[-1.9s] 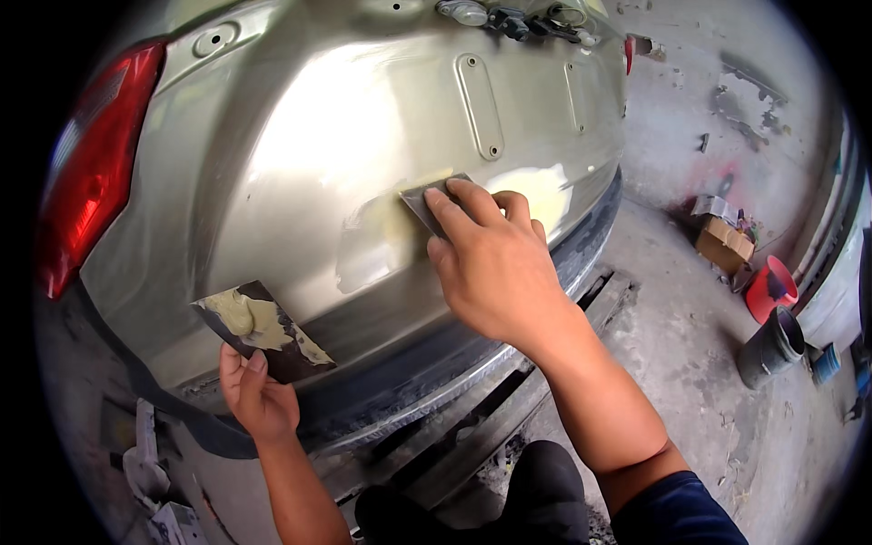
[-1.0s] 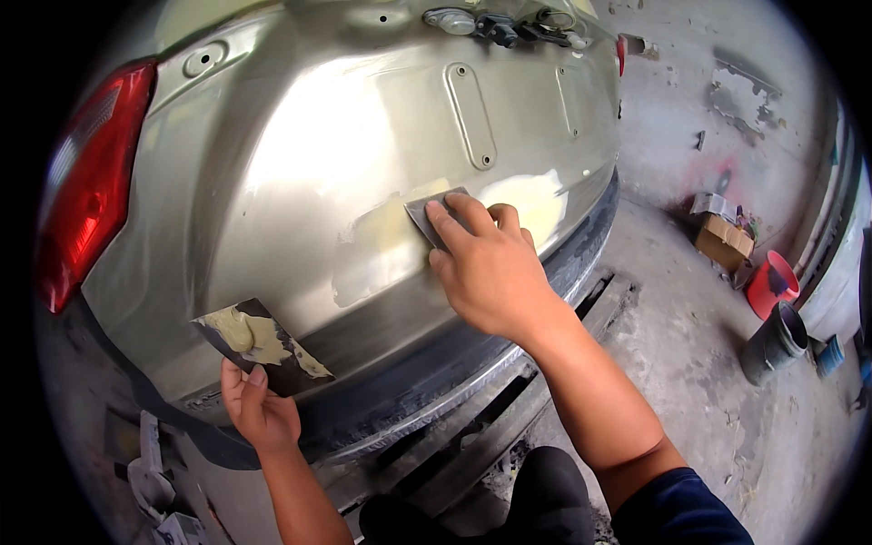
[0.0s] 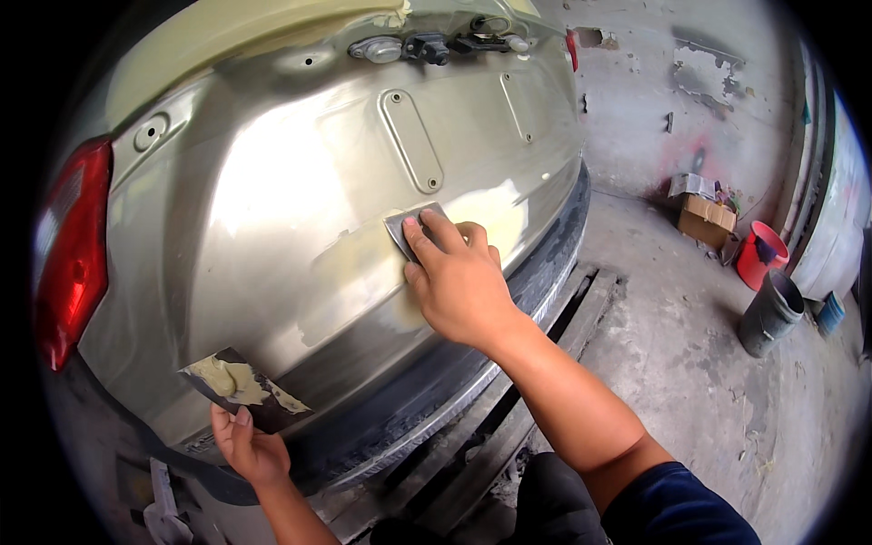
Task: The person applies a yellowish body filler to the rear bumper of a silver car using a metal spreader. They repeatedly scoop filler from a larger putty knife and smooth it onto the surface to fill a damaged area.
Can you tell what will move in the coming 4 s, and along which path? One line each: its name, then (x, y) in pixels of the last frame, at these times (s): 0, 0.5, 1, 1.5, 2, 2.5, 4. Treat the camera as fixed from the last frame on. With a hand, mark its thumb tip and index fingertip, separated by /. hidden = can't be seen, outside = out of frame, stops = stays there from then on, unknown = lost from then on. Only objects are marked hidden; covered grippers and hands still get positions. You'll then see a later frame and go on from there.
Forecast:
small metal spreader: (422, 234) (418, 247) (439, 281) (431, 383) (375, 276) (416, 226) (438, 382)
large metal putty blade with filler: (245, 388) (242, 389) (262, 385) (333, 407) (304, 440) (308, 428) (365, 368)
left hand: (240, 416)/(226, 376) (237, 416)/(225, 378) (254, 417)/(242, 376) (326, 434)/(312, 394) (303, 467)/(280, 432) (308, 457)/(286, 419) (394, 433)/(371, 376)
right hand: (414, 267)/(413, 222) (416, 286)/(410, 241) (449, 316)/(430, 274) (450, 426)/(419, 394) (371, 317)/(364, 265) (418, 263)/(413, 213) (467, 472)/(425, 383)

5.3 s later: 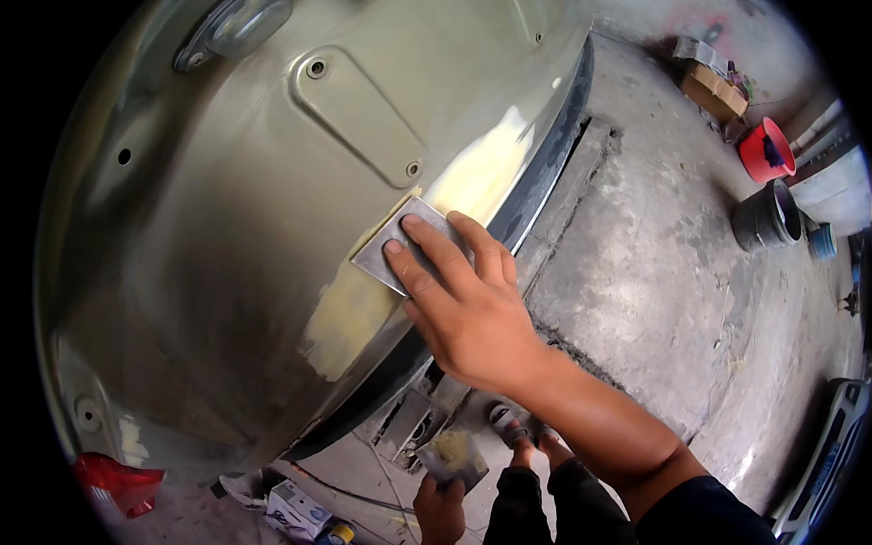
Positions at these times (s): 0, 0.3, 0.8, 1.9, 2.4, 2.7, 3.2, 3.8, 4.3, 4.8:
small metal spreader: (410, 252) (433, 272) (465, 220) (472, 242) (486, 432) (450, 272) (409, 271) (445, 291) (407, 286) (427, 291)
large metal putty blade with filler: (452, 461) (454, 462) (460, 458) (446, 450) (396, 421) (384, 442) (393, 451) (404, 454) stops
left hand: (455, 484)/(445, 467) (456, 483)/(446, 463) (459, 480)/(453, 464) (452, 475)/(433, 445) (411, 456)/(371, 407) (393, 474)/(354, 432) (402, 478)/(369, 437) (411, 481)/(378, 438) stops
right hand: (423, 308)/(397, 251) (448, 320)/(419, 270) (471, 273)/(451, 219) (482, 281)/(456, 238) (518, 471)/(481, 447) (452, 331)/(432, 272) (415, 317)/(389, 267) (454, 336)/(425, 285) (420, 331)/(387, 283) (441, 337)/(409, 287)

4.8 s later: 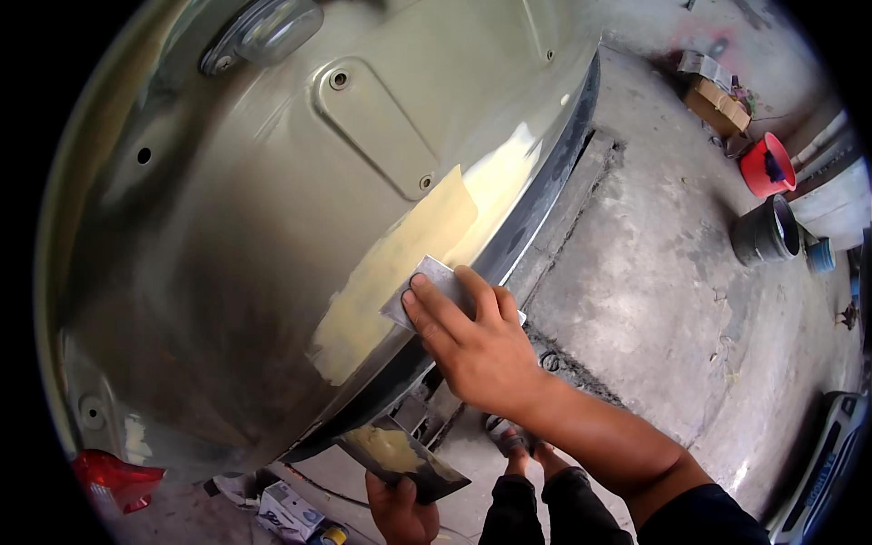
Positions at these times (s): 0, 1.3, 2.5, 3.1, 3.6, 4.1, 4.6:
small metal spreader: (432, 300) (520, 355) (537, 190) (498, 180) (493, 170) (497, 198) (523, 198)
large metal putty blade with filler: (403, 458) (397, 403) (533, 435) (531, 449) (532, 454) stops
left hand: (408, 485)/(378, 444) (419, 445)/(381, 394) (544, 456)/(522, 440) (542, 473)/(517, 452) stops
right hand: (444, 345)/(415, 296) (536, 414)/(514, 367) (545, 237)/(528, 189) (514, 226)/(481, 183) (504, 221)/(473, 175) (516, 241)/(485, 204) (534, 238)/(508, 198)

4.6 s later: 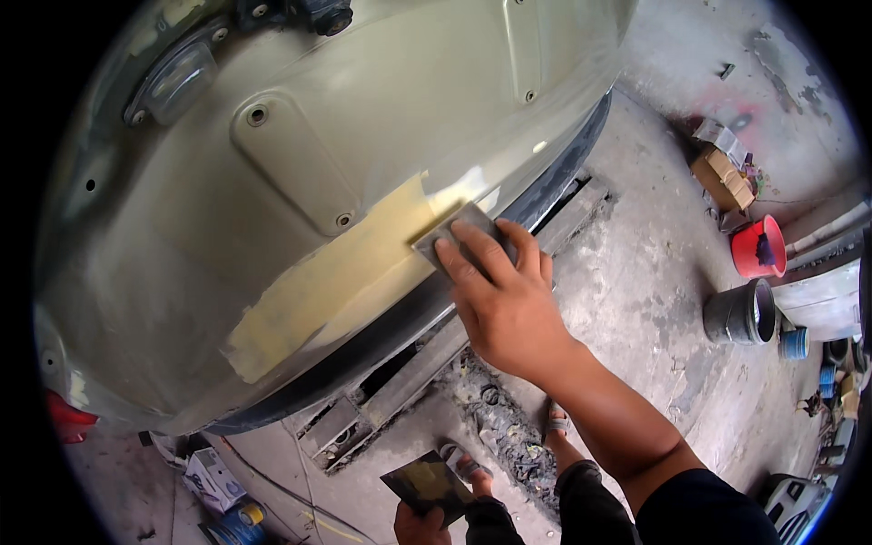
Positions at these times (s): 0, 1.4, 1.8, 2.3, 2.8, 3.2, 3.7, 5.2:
small metal spreader: (463, 244) (472, 223) (496, 190) (497, 181) (499, 206) (487, 388) (463, 174) (413, 223)
large metal putty blade with filler: (429, 488) (427, 470) (412, 460) (421, 462) (420, 457) (418, 404) (388, 435) (377, 466)
left hand: (438, 511)/(414, 484) (435, 494)/(409, 464) (424, 485)/(394, 451) (430, 484)/(402, 452) (429, 480)/(399, 447) (424, 438)/(394, 395) (398, 464)/(362, 425) (385, 487)/(356, 455)
right hand: (466, 287)/(446, 241) (479, 271)/(458, 227) (497, 243)/(480, 192) (498, 230)/(483, 180) (502, 249)/(487, 208) (517, 428)/(490, 384) (464, 231)/(447, 173) (420, 271)/(392, 222)

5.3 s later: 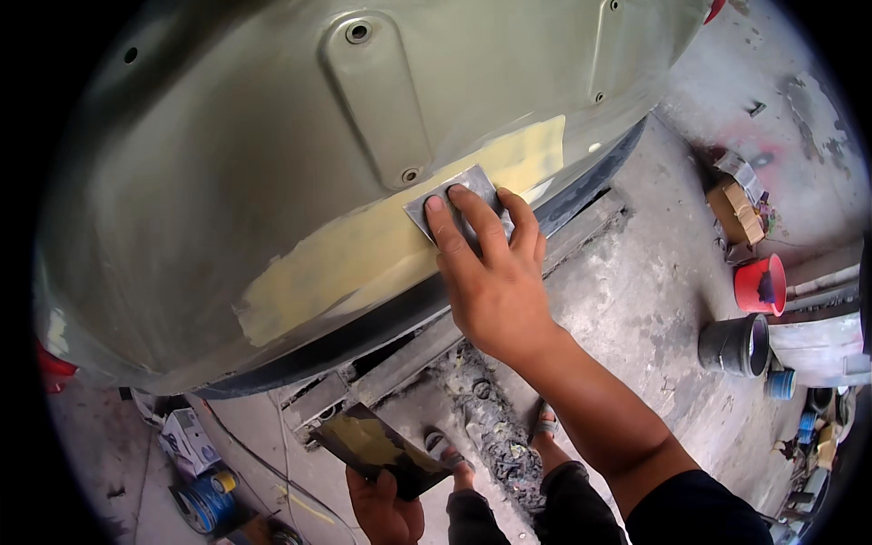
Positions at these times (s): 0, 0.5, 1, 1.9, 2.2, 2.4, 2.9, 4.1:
small metal spreader: (459, 210) (451, 222) (440, 234) (424, 271) (481, 235) (459, 253) (550, 305) (554, 160)
large metal putty blade with filler: (379, 451) (373, 456) (359, 465) (361, 463) (356, 463) (347, 451) (391, 364) (419, 398)
left hand: (384, 473)/(356, 438) (379, 483)/(351, 446) (365, 489)/(337, 455) (368, 489)/(342, 455) (364, 489)/(334, 453) (358, 478)/(330, 442) (403, 408)/(367, 358) (433, 438)/(395, 379)
right hand: (455, 258)/(437, 204) (449, 277)/(435, 218) (429, 290)/(418, 231) (419, 320)/(403, 268) (466, 287)/(462, 231) (455, 295)/(447, 245) (541, 352)/(539, 303) (549, 206)/(549, 153)

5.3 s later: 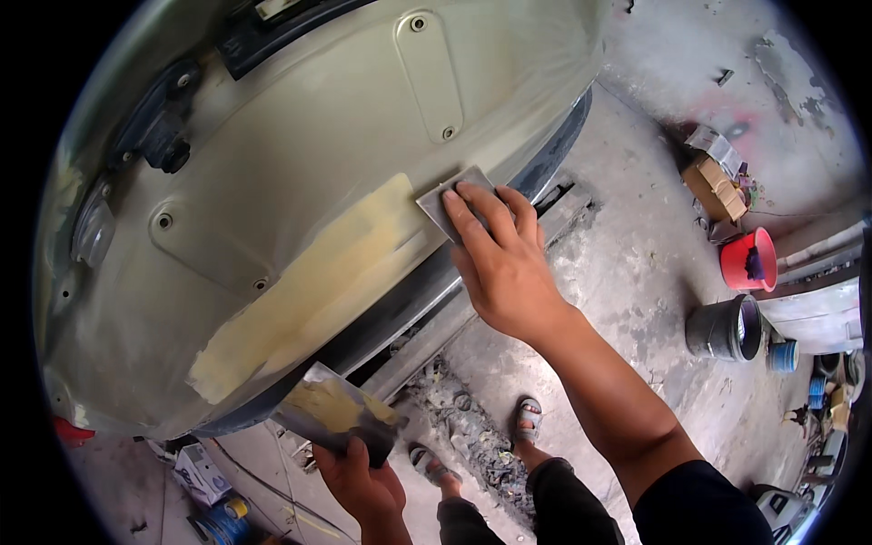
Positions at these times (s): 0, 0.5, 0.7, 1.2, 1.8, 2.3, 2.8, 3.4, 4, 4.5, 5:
small metal spreader: (462, 206) (443, 187) (442, 198) (441, 222) (448, 387) (430, 212) (431, 188) (440, 213) (431, 245) (436, 440) (347, 513)
large metal putty blade with filler: (341, 414) (368, 424) (372, 423) (370, 424) (365, 397) (362, 415) (364, 422) (364, 429) (357, 427) (312, 463) (272, 495)
left hand: (358, 444)/(323, 410) (383, 457)/(349, 417) (383, 455)/(353, 416) (385, 458)/(354, 416) (373, 434)/(345, 389) (371, 443)/(341, 403) (375, 452)/(345, 410) (373, 456)/(346, 416) (367, 454)/(341, 419) (323, 493)/(293, 447) (287, 528)/(260, 487)
right hand: (466, 261)/(454, 207) (444, 236)/(432, 186) (440, 238)/(428, 191) (448, 264)/(430, 219) (470, 427)/(444, 399) (431, 257)/(418, 204) (431, 235)/(420, 183) (443, 249)/(428, 201) (435, 284)/(418, 240) (455, 468)/(429, 439) outside/(340, 529)

